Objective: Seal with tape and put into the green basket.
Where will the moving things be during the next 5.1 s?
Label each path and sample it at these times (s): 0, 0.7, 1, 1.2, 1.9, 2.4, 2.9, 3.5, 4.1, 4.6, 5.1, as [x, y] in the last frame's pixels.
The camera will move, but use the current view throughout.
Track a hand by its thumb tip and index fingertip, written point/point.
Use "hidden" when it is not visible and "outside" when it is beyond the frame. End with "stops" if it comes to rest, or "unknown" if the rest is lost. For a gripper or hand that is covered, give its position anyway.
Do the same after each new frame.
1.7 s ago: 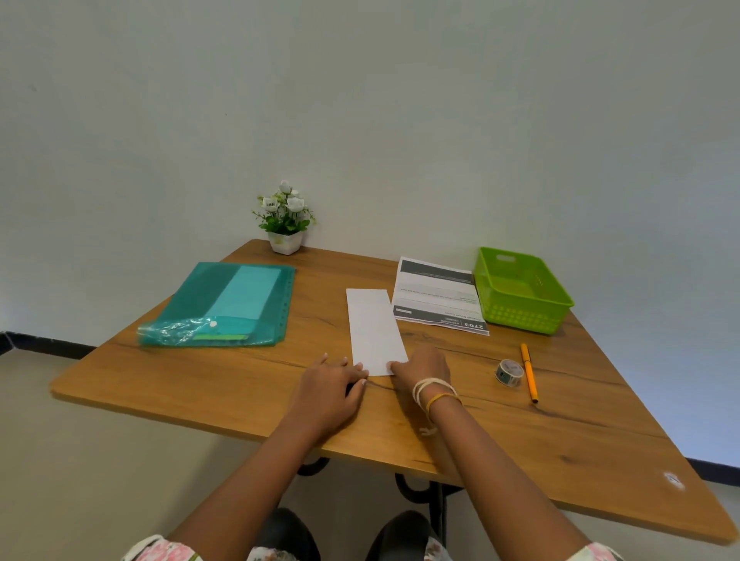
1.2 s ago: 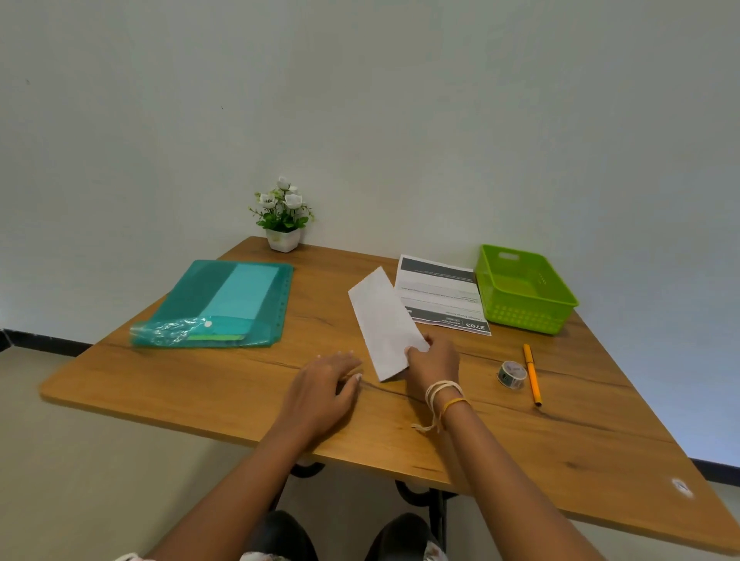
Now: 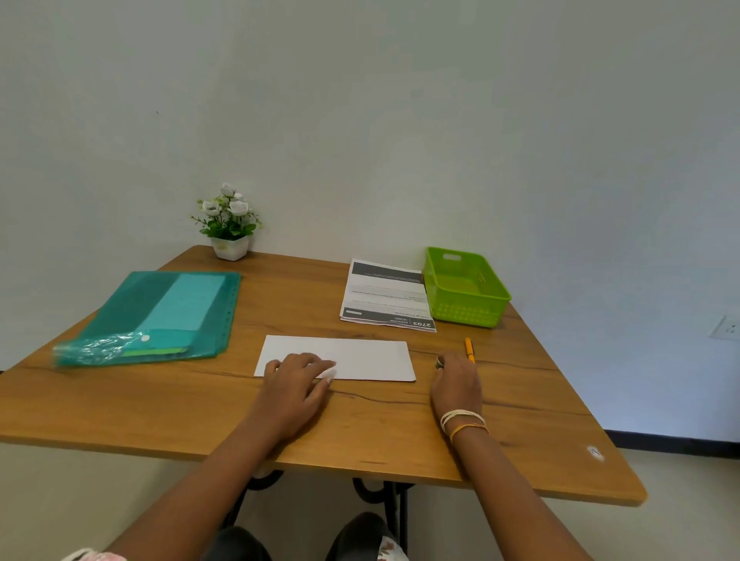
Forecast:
small tape roll: [441, 365] [360, 364] [356, 360] [357, 361] [352, 361] [345, 379] [331, 348] [320, 325] [313, 323] stops
small piece of printed tape: hidden hidden hidden hidden hidden hidden [373, 358] [373, 357] [376, 351] [378, 357] [396, 347]
left hand: [330, 375]/[335, 359] [353, 369]/[356, 364] [350, 366]/[355, 360] [351, 367]/[354, 359] [348, 361]/[350, 363] [338, 355]/[341, 368] [338, 333]/[337, 340] [325, 321]/[318, 318] [367, 345]/[374, 348] [369, 348]/[374, 344] [384, 342]/[389, 335]
right hand: [448, 370]/[439, 362] [374, 363]/[370, 347] [357, 366]/[363, 346] [360, 368]/[363, 346] [359, 366]/[360, 365] [351, 376]/[353, 372] [374, 355]/[382, 350] [376, 358]/[377, 350] [381, 352]/[384, 346] [384, 357]/[385, 350] [402, 352]/[402, 353]

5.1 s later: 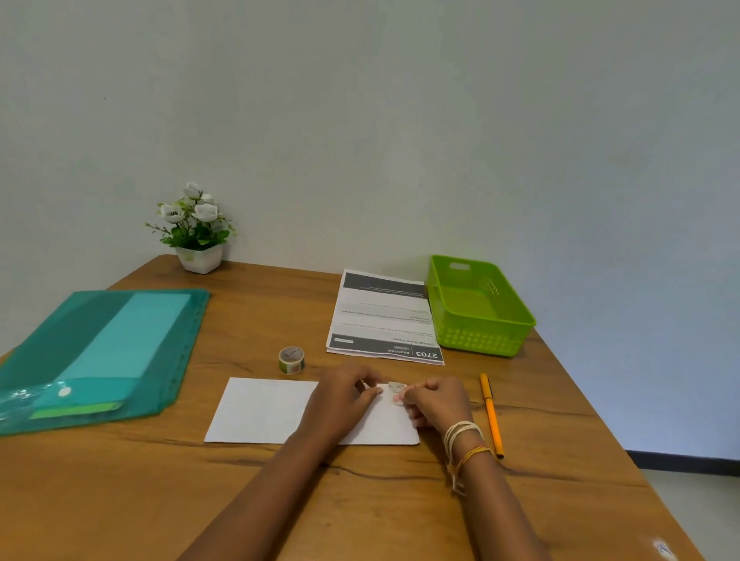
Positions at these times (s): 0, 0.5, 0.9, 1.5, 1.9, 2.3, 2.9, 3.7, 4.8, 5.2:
white envelope: [301, 411] [301, 411] [301, 411] [301, 411] [301, 411] [301, 411] [295, 454] [397, 383] [470, 293] [457, 295]
small piece of printed tape: [395, 392] [397, 394] [398, 393] [396, 394] [396, 396] [395, 395] [388, 394] [354, 296] hidden hidden
left hand: [380, 387]/[386, 377] [391, 391]/[393, 379] [401, 387]/[392, 379] [400, 395]/[391, 376] [385, 394]/[382, 370] [385, 405]/[391, 381] [378, 425]/[351, 376] [377, 319]/[360, 333] [453, 300]/[450, 288] [408, 323]/[414, 309]
right hand: [403, 399]/[402, 400] [405, 400]/[409, 402] [405, 398]/[411, 395] [407, 411]/[399, 392] [400, 414]/[406, 384] [402, 424]/[399, 388] [408, 418]/[401, 390] [423, 395]/[422, 396] [495, 293]/[498, 292] [463, 296]/[476, 297]

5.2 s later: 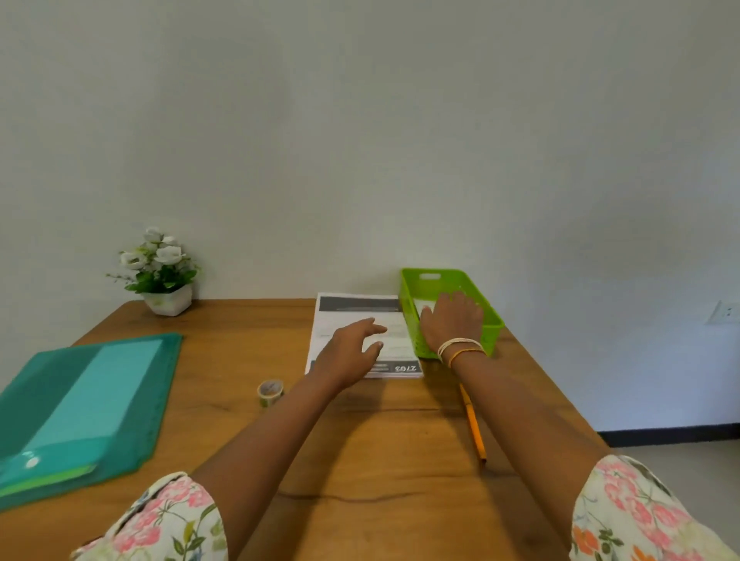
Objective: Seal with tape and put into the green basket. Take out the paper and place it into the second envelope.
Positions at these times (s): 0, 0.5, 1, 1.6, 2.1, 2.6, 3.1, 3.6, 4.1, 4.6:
white envelope: [423, 308] [442, 320] stops
teal plastic folder: [83, 411] [83, 411] [108, 402] [159, 402] [155, 416] [154, 413] [151, 414] [138, 414] [137, 414] [114, 417]
white envelope with yellow flap strip: hidden hidden hidden hidden hidden hidden [107, 414] [42, 466] [92, 381] [109, 401]
left hand: [379, 341]/[385, 326] [203, 424]/[215, 398] [108, 467]/[85, 434] [63, 460]/[77, 445] [71, 458]/[93, 465] [70, 472]/[76, 472] [62, 467]/[64, 466] [63, 468]/[78, 470] [48, 458]/[52, 435] [150, 489]/[161, 436]
right hand: [429, 308]/[443, 306] [244, 424]/[243, 407] [174, 471]/[179, 452] [147, 466]/[145, 417] [132, 496]/[153, 498] [138, 483]/[151, 483] [142, 453]/[144, 444] [119, 458]/[124, 450] [233, 310]/[240, 308] [225, 356]/[226, 349]

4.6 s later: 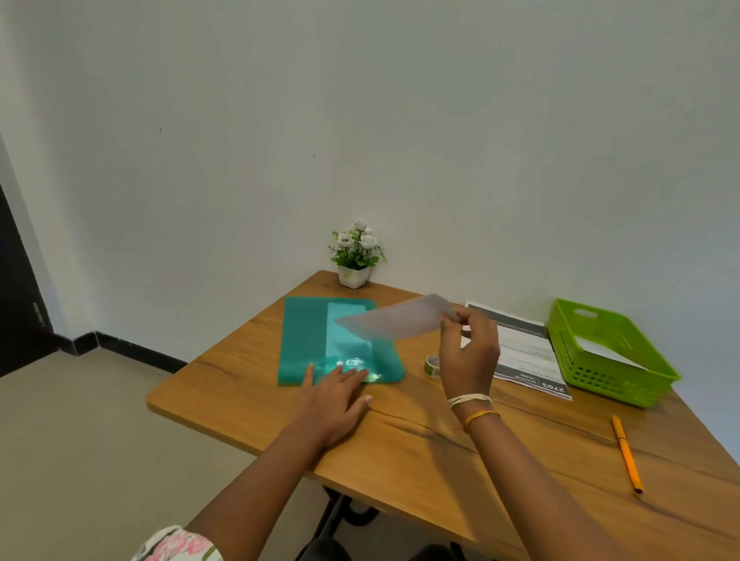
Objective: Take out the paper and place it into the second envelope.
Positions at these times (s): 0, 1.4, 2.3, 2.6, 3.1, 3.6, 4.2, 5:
teal plastic folder: [335, 342] [314, 325] stops
white envelope with yellow flap strip: [399, 318] [393, 361] [396, 365] stops
printed sheet with dark bands: [520, 350] [515, 344] [521, 370] [493, 386] [492, 420] [512, 424] [527, 432] [553, 452]
left hand: [369, 394]/[367, 365] [430, 396]/[429, 382] [429, 393]/[433, 385] [397, 361]/[410, 364] [417, 397]/[406, 364] [408, 381]/[412, 353] [449, 413]/[439, 380] [437, 400]/[433, 371]
right hand: [448, 317]/[448, 312] [455, 363]/[461, 361] [530, 405]/[520, 391] [567, 444]/[557, 434] [560, 442]/[550, 452] [475, 437]/[480, 414] [484, 447]/[484, 425] [472, 465]/[479, 421]

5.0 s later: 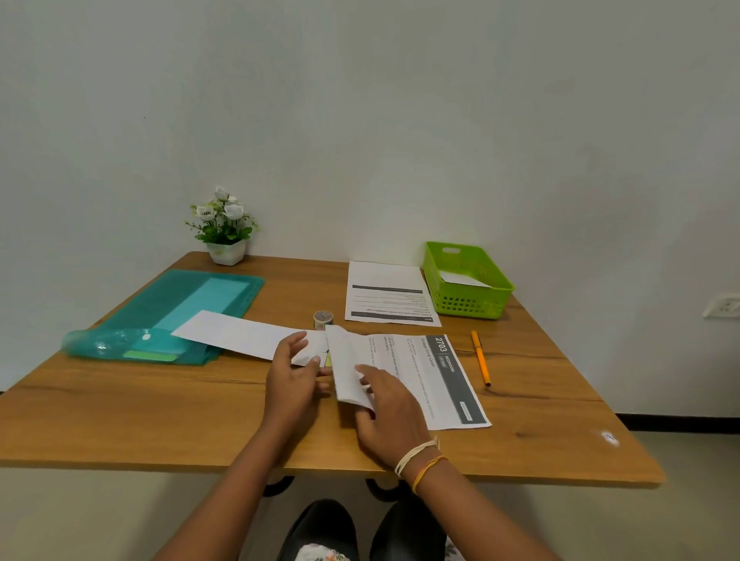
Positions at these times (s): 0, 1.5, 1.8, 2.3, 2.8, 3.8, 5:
left hand: [315, 355]/[307, 329] [376, 387]/[377, 362] [366, 377]/[371, 356] [375, 377]/[383, 339] [384, 375]/[391, 346] [381, 385]/[376, 352] [327, 357]/[314, 346]
right hand: [351, 405]/[353, 365] [398, 379]/[406, 367] [369, 399]/[392, 381] [387, 376]/[393, 381] [446, 375]/[425, 362] [423, 383]/[437, 359] [394, 369]/[413, 365]

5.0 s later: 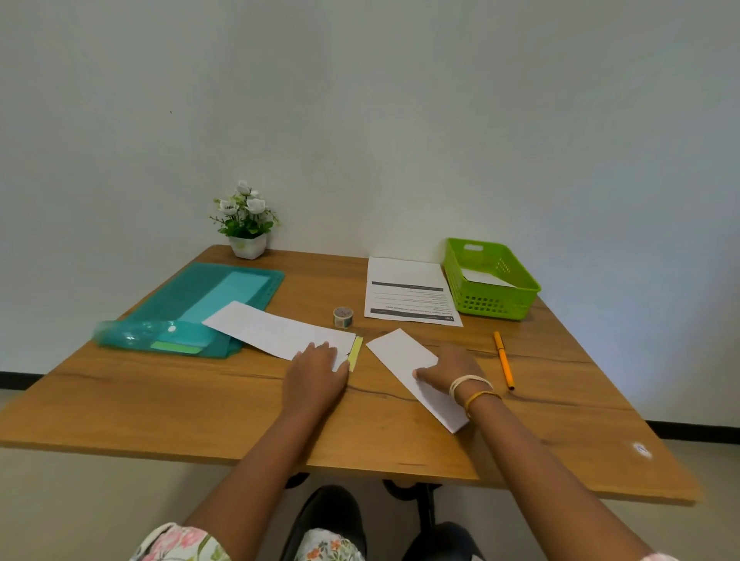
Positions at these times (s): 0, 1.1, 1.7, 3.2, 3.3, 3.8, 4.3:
white envelope with yellow flap strip: [283, 334] [295, 330] [299, 332] [284, 324] stops
printed sheet with dark bands: [416, 377] [430, 377] [430, 377] [365, 405] [363, 400] [356, 402] [336, 382]
left hand: [347, 354]/[333, 342] [293, 316]/[316, 322] [320, 324]/[333, 332] [270, 311]/[305, 319] [268, 312]/[307, 320] [279, 308]/[311, 315] [281, 310]/[310, 319]
right hand: [414, 369]/[434, 365] [327, 361]/[333, 348] [331, 349]/[334, 335] [357, 391]/[352, 394] [351, 390]/[346, 392] [341, 389]/[348, 386] [341, 396]/[344, 401]

